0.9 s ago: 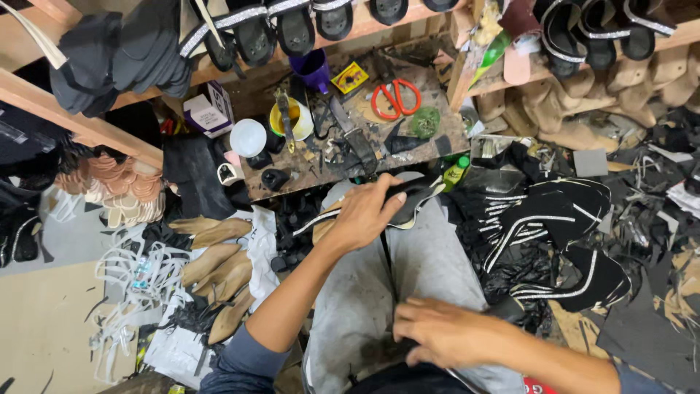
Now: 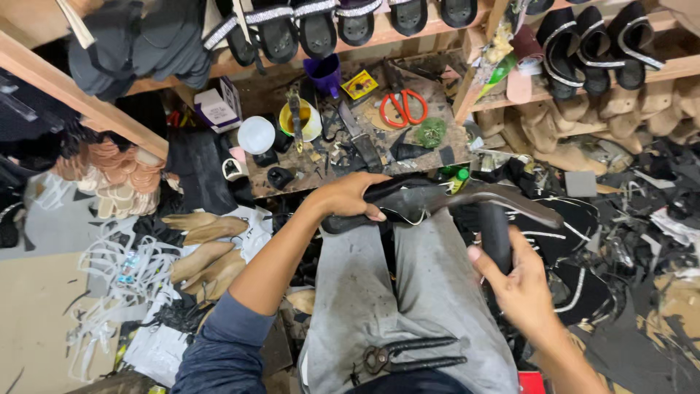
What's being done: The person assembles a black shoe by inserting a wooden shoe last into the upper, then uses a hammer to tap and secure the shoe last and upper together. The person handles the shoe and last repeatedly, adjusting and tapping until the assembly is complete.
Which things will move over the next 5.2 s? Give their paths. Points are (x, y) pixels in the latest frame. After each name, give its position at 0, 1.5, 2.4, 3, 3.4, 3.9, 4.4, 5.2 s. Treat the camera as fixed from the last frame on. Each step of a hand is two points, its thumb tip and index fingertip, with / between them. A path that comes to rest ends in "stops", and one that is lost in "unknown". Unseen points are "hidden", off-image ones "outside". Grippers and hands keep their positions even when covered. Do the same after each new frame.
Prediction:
black shoe on wooden last: (392, 204) (384, 199) (362, 180) (364, 216) (367, 215) (370, 210) (374, 209) (380, 204)
black-handled flat metal hammer: (494, 217) (371, 219) (443, 372) stops
black-handled pincers: (410, 355) (410, 355) (387, 360) (388, 296) (374, 280) (367, 284) (377, 283) (381, 351)
left hand: (381, 221)/(395, 186) (331, 191)/(337, 192) (345, 187)/(323, 164) (342, 260)/(335, 221) (349, 263)/(344, 221) (346, 246)/(343, 219) (352, 240)/(345, 219) (364, 235)/(358, 201)
right hand: (473, 257)/(484, 246) (380, 233)/(385, 219) (401, 350)/(394, 339) (384, 291)/(380, 284) (367, 285)/(371, 282) (386, 277)/(381, 267) (387, 277)/(385, 264) (391, 351)/(389, 332)

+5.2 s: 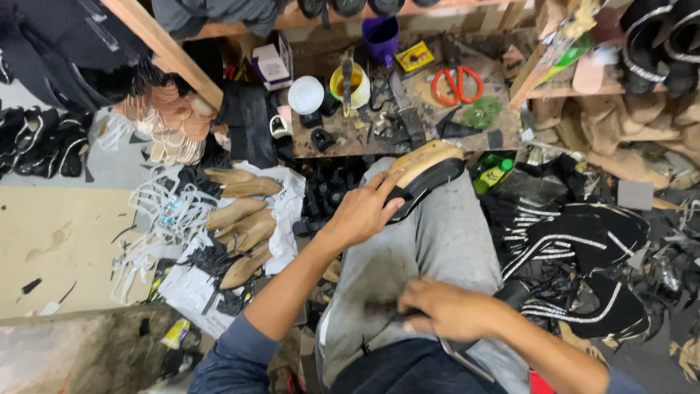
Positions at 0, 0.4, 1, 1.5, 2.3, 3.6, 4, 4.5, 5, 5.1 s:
black shoe on wooden last: (420, 175) (421, 187) (431, 186) (431, 182) (421, 188) (399, 220) (408, 202) (416, 204) (430, 197) (419, 198)
black-handled flat metal hammer: (481, 326) (482, 346) (424, 233) (439, 212) (476, 244) (486, 294) stops
left hand: (400, 204)/(398, 169) (395, 222)/(395, 183) (408, 220)/(410, 189) (402, 219)/(406, 188) (393, 222)/(400, 190) (351, 156)/(410, 150) (355, 161)/(404, 143) (395, 169)/(399, 161) (377, 175)/(392, 152) (360, 172)/(405, 156)
right hand: (409, 317)/(410, 300) (517, 353)/(486, 325) (447, 256)/(453, 242) (450, 232)/(455, 223) (478, 261)/(479, 240) (402, 295)/(426, 246) (434, 268)/(447, 226) (464, 234)/(430, 234) (475, 245)/(444, 228) (449, 260)/(449, 228)

